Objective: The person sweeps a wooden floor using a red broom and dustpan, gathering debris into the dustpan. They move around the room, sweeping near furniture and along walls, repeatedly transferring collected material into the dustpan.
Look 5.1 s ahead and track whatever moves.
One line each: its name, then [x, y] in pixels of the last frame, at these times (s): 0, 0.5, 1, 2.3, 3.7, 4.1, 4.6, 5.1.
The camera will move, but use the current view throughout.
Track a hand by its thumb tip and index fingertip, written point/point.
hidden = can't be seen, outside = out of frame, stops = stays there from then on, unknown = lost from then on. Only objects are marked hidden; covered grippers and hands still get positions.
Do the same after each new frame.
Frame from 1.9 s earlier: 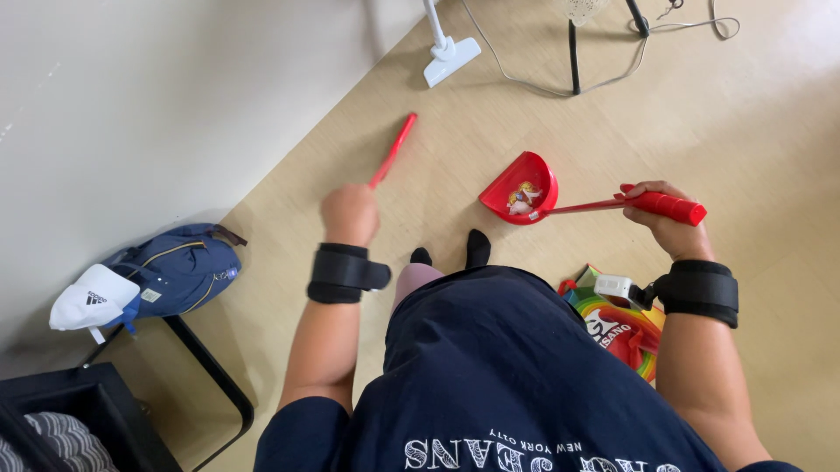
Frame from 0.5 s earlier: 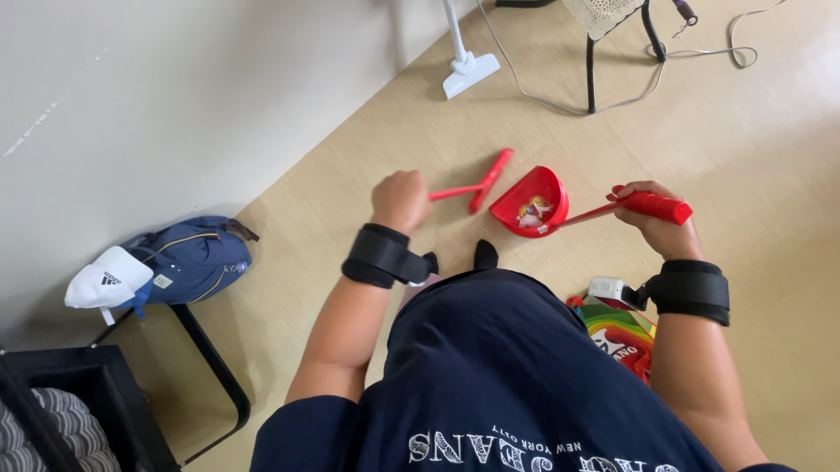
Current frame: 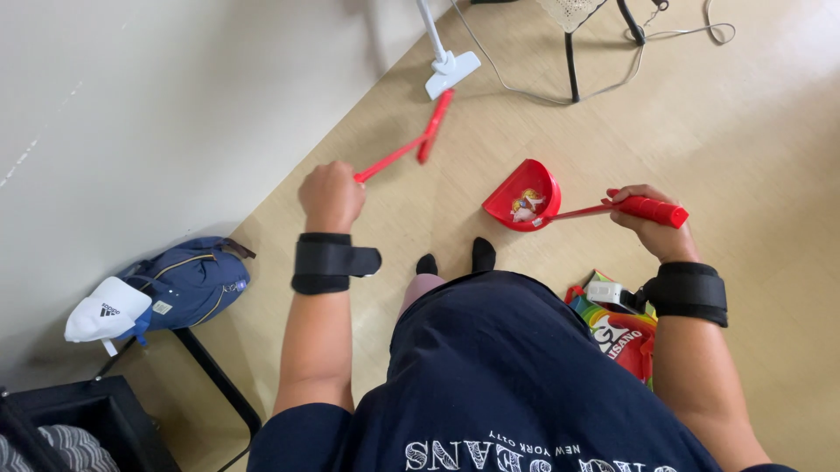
red broom: [417, 142] [419, 169] [394, 159] [305, 108] [333, 133] [275, 105] [313, 101] [355, 145]
red long-handled dustpan: [530, 201] [525, 204] [503, 199] [393, 141] [391, 146] [389, 142] [415, 147] [519, 133]
left hand: [354, 183]/[350, 183] [378, 186]/[377, 185] [345, 163]/[333, 158] [320, 170]/[321, 171] [264, 173]/[264, 173] [249, 158]/[250, 159] [283, 180]/[281, 180] [358, 250]/[346, 233]
right hand: [611, 215]/[614, 200] [600, 193]/[604, 185] [567, 170]/[590, 149] [467, 157]/[490, 146] [464, 161]/[479, 150] [462, 159]/[475, 148] [511, 161]/[531, 148] [632, 153]/[651, 137]

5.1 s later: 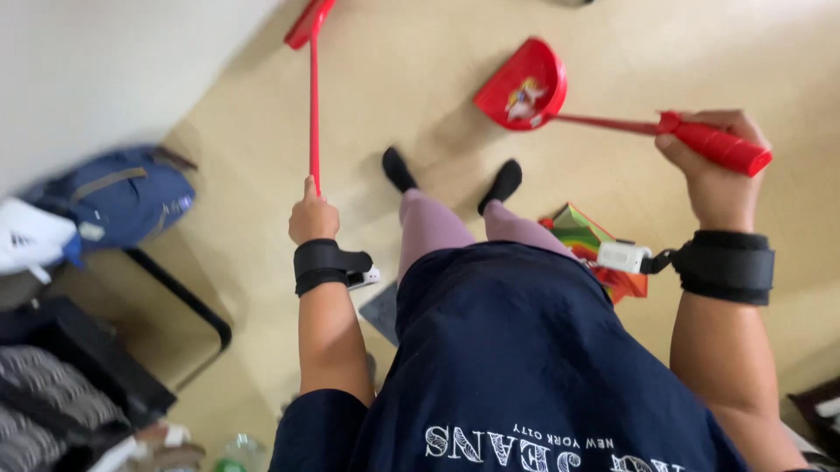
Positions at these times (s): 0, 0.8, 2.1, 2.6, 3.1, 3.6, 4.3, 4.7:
red broom: [314, 66] [311, 151] [363, 197] [519, 198] [680, 105] [640, 104] [671, 80] [825, 86]
red long-handled dustpan: [529, 92] [496, 92] [641, 87] [722, 72] [713, 71] [738, 79] [784, 67] [813, 64]
left hand: [323, 204]/[308, 181] [352, 250]/[332, 237] [436, 226]/[425, 230] [597, 167]/[581, 174] [778, 134]/[749, 139] [553, 187]/[537, 211] [675, 156]/[675, 157] [718, 145]/[713, 140]
right hand: [660, 145]/[689, 129] [617, 131]/[637, 108] [799, 92]/[826, 67] [829, 92]/outside [832, 88]/outside outside outside outside

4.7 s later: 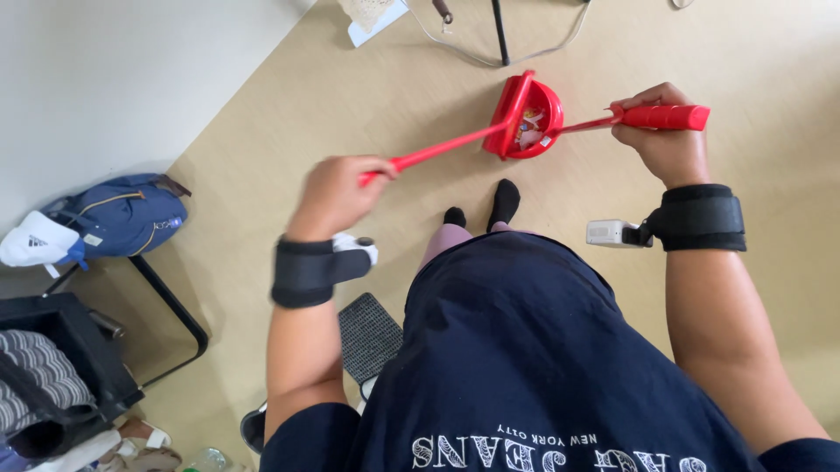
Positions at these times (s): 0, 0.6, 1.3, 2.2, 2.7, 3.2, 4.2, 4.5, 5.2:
red broom: [472, 138] [309, 132] [319, 130] [500, 113] [731, 87] [828, 20] [536, 195] [651, 201] outside
red long-handled dustpan: [534, 121] [519, 123] [568, 112] [779, 97] [798, 86] [825, 94] outside outside outside
left hand: [388, 179]/[393, 176] [283, 189]/[281, 191] [357, 172]/[356, 176] [583, 155]/[559, 146] outside outside [596, 208]/[579, 209] [711, 205]/[688, 206] outside
right hand: [612, 130]/[631, 109] [602, 141]/[621, 123] [668, 146]/[688, 125] outside outside outside outside outside outside

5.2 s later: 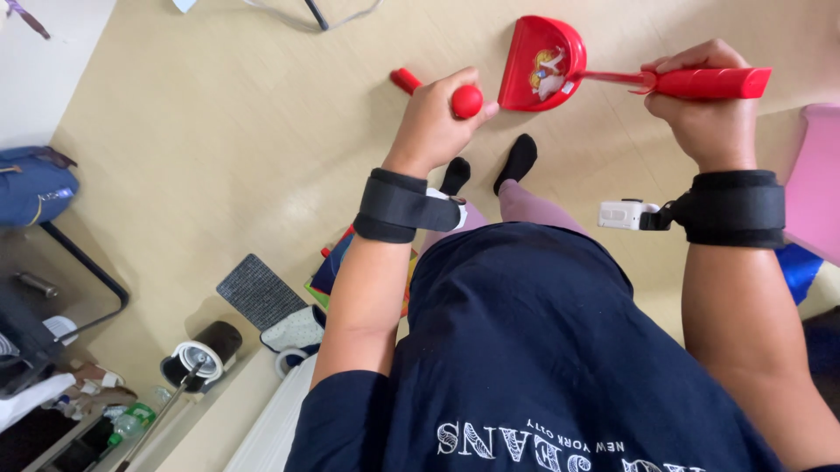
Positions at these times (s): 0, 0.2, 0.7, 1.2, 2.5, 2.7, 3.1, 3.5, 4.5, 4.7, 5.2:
red broom: [415, 88] [424, 80] [338, 94] [512, 71] [511, 63] [464, 4] outside outside outside outside outside
red long-handled dustpan: [550, 67] [562, 72] [572, 70] [573, 69] [568, 70] [564, 52] outside outside outside outside outside
left hand: [494, 107]/[470, 73] [405, 95]/[390, 89] [399, 118]/[380, 110] [527, 168]/[543, 160] [453, 154]/[440, 136] [431, 121]/[411, 106] outside outside outside outside outside
right hand: [649, 101]/[675, 85] [662, 103]/[690, 81] [672, 101]/[700, 79] [657, 87]/[683, 61] [677, 75]/[711, 44] [687, 52]/[723, 23] outside outside outside outside outside

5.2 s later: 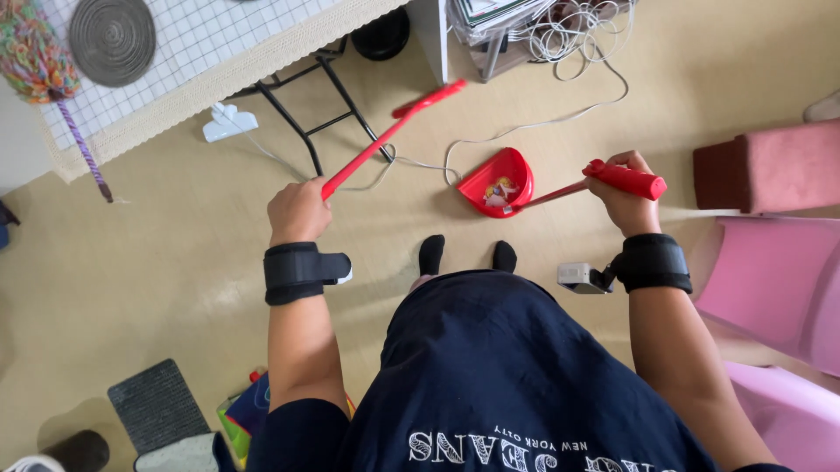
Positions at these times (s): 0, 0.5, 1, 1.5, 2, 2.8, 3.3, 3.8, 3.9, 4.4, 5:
red broom: [398, 126] [460, 178] [461, 185] [435, 180] [458, 177] [634, 124] [757, 10] [766, 9] [771, 32] outside outside
red long-handled dustpan: [501, 187] [519, 193] [512, 195] [501, 189] [515, 195] [680, 170] [743, 103] [769, 94] [782, 102] [837, 119] outside
left hand: [324, 203]/[325, 185] [350, 215]/[356, 196] [366, 215]/[371, 202] [351, 214]/[354, 205] [374, 206]/[372, 199] [526, 185]/[524, 169] [631, 65]/[633, 51] [683, 65]/[684, 63] [685, 85]/[685, 85] [763, 151]/[769, 121] [787, 44]/[785, 35]
right hand: [586, 180]/[607, 169] [590, 194]/[609, 184] [585, 204]/[602, 195] [571, 201]/[589, 193] [595, 200]/[614, 189] [769, 185]/[799, 174] outside outside outside outside outside

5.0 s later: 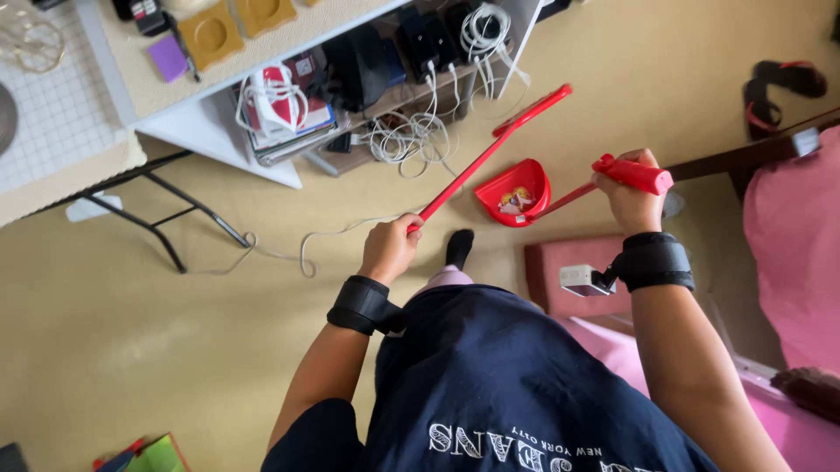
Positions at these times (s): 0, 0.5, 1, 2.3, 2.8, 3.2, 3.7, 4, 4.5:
red broom: [505, 135] [549, 70] outside outside outside outside outside outside outside
red long-handled dustpan: [518, 197] [554, 113] [621, 41] outside outside outside outside outside outside
left hand: [420, 233]/[422, 223] [460, 117]/[465, 115] [567, 20]/[568, 11] outside outside outside outside outside outside
right hand: [594, 175]/[617, 166] [636, 85]/[664, 69] [701, 6]/outside outside outside outside outside outside outside

